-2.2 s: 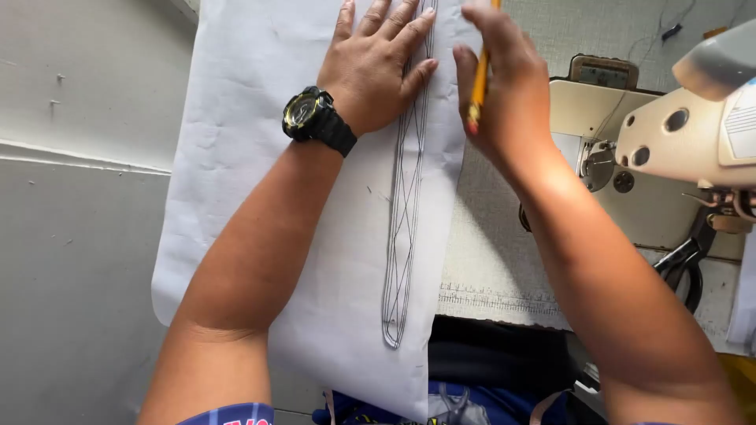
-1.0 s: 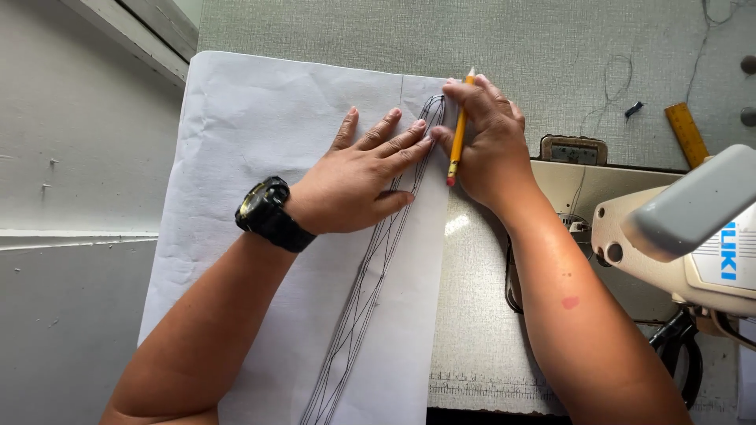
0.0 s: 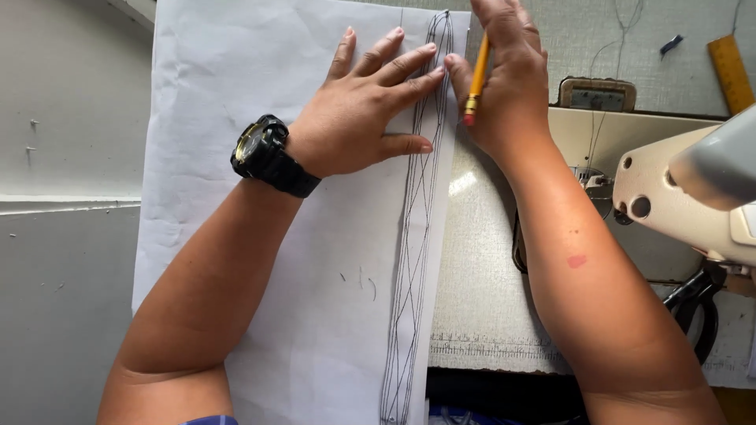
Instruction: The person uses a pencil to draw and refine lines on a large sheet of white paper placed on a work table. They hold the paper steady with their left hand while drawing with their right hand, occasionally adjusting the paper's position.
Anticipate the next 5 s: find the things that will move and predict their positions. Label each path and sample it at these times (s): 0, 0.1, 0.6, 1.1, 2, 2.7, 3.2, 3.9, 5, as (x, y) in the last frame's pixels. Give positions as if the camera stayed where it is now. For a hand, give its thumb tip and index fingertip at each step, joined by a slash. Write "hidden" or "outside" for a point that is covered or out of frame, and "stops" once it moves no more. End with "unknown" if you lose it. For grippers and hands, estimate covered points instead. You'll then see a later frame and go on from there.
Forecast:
yellow pencil: (480, 68) (466, 64) (545, 37) (504, 40) (515, 37) (513, 38) (497, 46) (509, 41) outside
left hand: (432, 148)/(444, 68) (431, 150)/(448, 67) (431, 158)/(443, 74) (429, 163)/(441, 73) (431, 169)/(442, 52) (428, 171)/(442, 56) (429, 172)/(441, 53) (432, 170)/(443, 55) (431, 169)/(437, 63)
right hand: (452, 59)/outside (453, 65)/(465, 1) (517, 4)/(514, 6) (479, 33)/(472, 23) (490, 28)/(485, 16) (486, 28)/(478, 20) (477, 40)/(470, 28) (482, 36)/(475, 23) outside

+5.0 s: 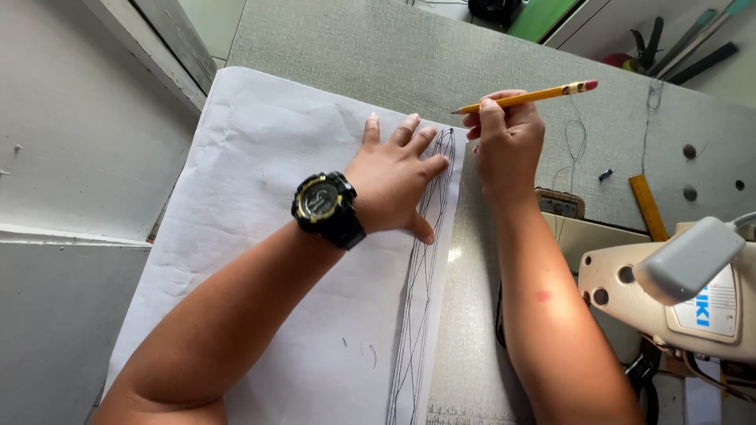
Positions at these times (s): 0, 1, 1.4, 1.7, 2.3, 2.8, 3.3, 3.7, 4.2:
yellow pencil: (526, 98) (488, 100) (507, 98) (506, 101) (492, 106) (492, 109) (485, 113) (524, 118) (501, 169)
left hand: (430, 247)/(441, 164) (429, 246)/(442, 162) (428, 247)/(442, 163) (428, 246)/(445, 165) (429, 247)/(443, 159) (430, 246)/(444, 160) (429, 246)/(443, 160) (429, 245)/(443, 163) (432, 206)/(449, 126)
right hand: (485, 101)/(481, 103) (456, 116)/(453, 114) (478, 108)/(477, 108) (471, 110)/(468, 109) (459, 116)/(455, 117) (457, 121)/(452, 121) (450, 120)/(445, 121) (489, 111)/(487, 106) (473, 162)/(465, 160)

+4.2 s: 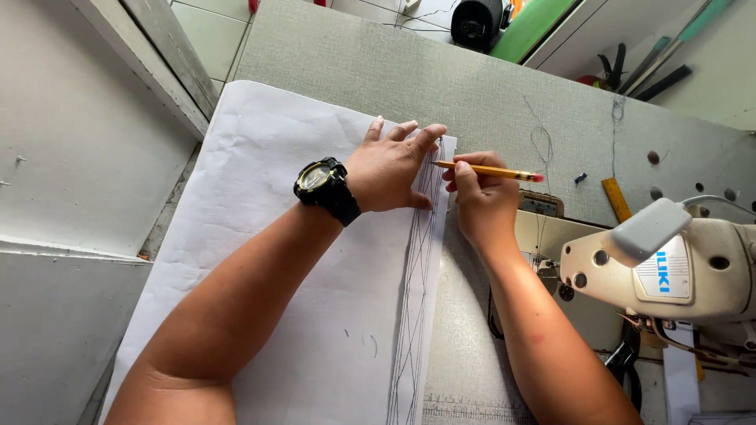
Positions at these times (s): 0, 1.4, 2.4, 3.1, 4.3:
yellow pencil: (488, 170) (487, 185) (450, 248) (459, 240) (417, 381)
white fabric strip with black stitching: (416, 283) (416, 283) (416, 283) (416, 283) (418, 256)
left hand: (426, 207)/(439, 133) (426, 252)/(439, 168) (421, 243)/(441, 166) (416, 253)/(431, 184) (429, 260)/(437, 163)
right hand: (462, 164)/(454, 163) (465, 179)/(461, 169) (431, 230)/(423, 213) (433, 227)/(425, 212) (409, 370)/(399, 343)

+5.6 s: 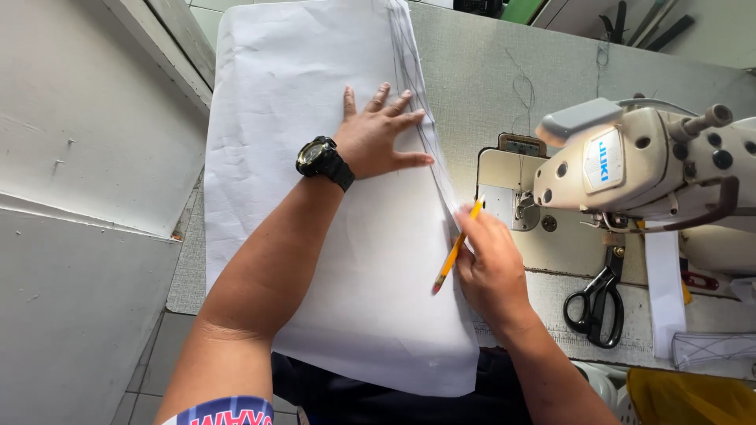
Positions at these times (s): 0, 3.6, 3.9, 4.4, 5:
large white paper sheet: (331, 189) (335, 168) stops
white fabric strip with black stitching: (431, 153) (421, 171) (417, 148) stops
right hand: (460, 239)/(458, 216) (442, 270)/(450, 237) (443, 281)/(446, 238) stops

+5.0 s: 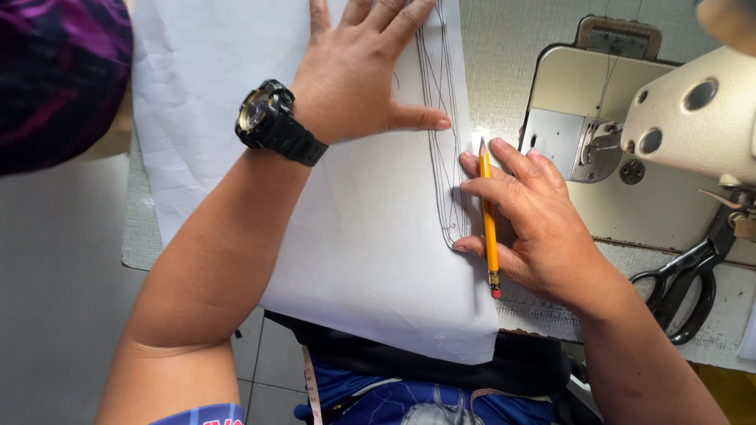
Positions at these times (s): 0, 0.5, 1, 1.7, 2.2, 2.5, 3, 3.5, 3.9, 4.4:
yellow pencil: (489, 218) (487, 218) (486, 217) (486, 216) (485, 215) (484, 216) (485, 219) (486, 221) (503, 214) (516, 12)
left hand: (452, 129)/outside (450, 128)/outside (450, 128)/outside (451, 125)/outside (451, 125)/outside (450, 125)/outside (439, 98)/outside (441, 92)/(428, 26) (447, 118)/(430, 22) (449, 122)/outside
right hand: (459, 251)/(468, 189) (457, 251)/(467, 191) (456, 250)/(464, 189) (456, 248)/(462, 187) (456, 249)/(463, 186) (455, 248)/(462, 189) (455, 252)/(462, 192) (456, 252)/(463, 194) (465, 240)/(479, 177) outside

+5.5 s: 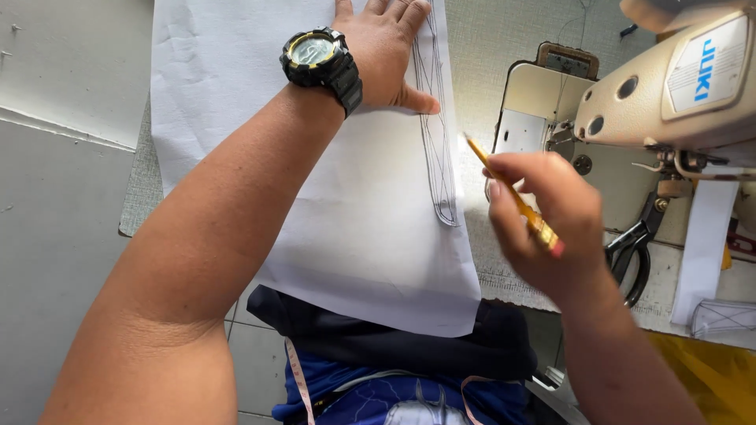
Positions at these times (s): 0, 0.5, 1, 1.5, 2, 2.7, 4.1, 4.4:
yellow pencil: (513, 194) (457, 240) (503, 246) (502, 247) (501, 243) (504, 235) (502, 226) (503, 235)
large white paper sheet: (305, 100) (314, 77) (337, 118) (346, 135) stops
white fabric strip with black stitching: (429, 77) (430, 64) (428, 54) stops
left hand: (440, 112)/(425, 5) (434, 114)/(431, 102) (450, 157)/(442, 93) (455, 177)/(439, 100) (453, 172)/(439, 96) (450, 175)/(436, 101) (449, 179)/(432, 105) (445, 169)/(432, 106)
right hand: (498, 185)/(493, 169) (441, 239)/(438, 218) (489, 241)/(495, 209) (487, 241)/(484, 213) (487, 237)/(484, 210) (491, 230)/(489, 204) (490, 224)/(487, 199) (490, 224)/(491, 205)

